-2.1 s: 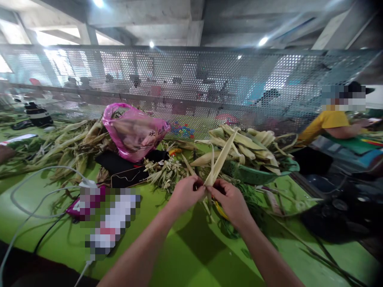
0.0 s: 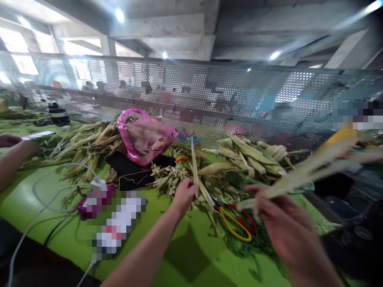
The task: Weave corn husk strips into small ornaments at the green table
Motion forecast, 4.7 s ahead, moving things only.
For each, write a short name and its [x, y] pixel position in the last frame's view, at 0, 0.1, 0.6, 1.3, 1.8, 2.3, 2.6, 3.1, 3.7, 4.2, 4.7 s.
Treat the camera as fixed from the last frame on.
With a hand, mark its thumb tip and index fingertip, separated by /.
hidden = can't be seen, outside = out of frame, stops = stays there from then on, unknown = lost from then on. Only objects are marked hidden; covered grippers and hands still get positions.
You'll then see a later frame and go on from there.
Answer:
bunch of pale corn husk strips: [194, 167] [203, 169] [231, 174] [225, 176] [166, 157] [181, 160] [178, 159] [175, 159] [194, 165] [192, 165] [195, 164]
long split corn husk strip: [302, 174] [268, 171] hidden hidden hidden hidden hidden hidden hidden hidden hidden
narrow corn husk strip: hidden hidden hidden hidden [194, 176] [205, 167] [199, 170] hidden hidden hidden hidden
wide tapered corn husk piece: hidden hidden hidden hidden hidden hidden hidden [201, 187] [200, 170] [201, 172] [197, 171]
left hand: [198, 186]/[196, 188] [205, 189]/[202, 191] [215, 197]/[219, 199] [212, 205]/[217, 200] [179, 175]/[178, 174] [192, 174]/[195, 180] [190, 172]/[190, 177] [189, 174]/[188, 177] [204, 186]/[203, 188] [202, 185]/[200, 187] [201, 183]/[201, 188]
right hand: [261, 200]/[256, 193] [238, 197]/[236, 194] [218, 196]/[221, 198] [219, 194]/[218, 190] [199, 190]/[199, 193] [209, 184]/[213, 187] [204, 182]/[205, 185] [209, 192]/[211, 196] [207, 185]/[207, 187] [209, 184]/[210, 183] [206, 187]/[208, 190]

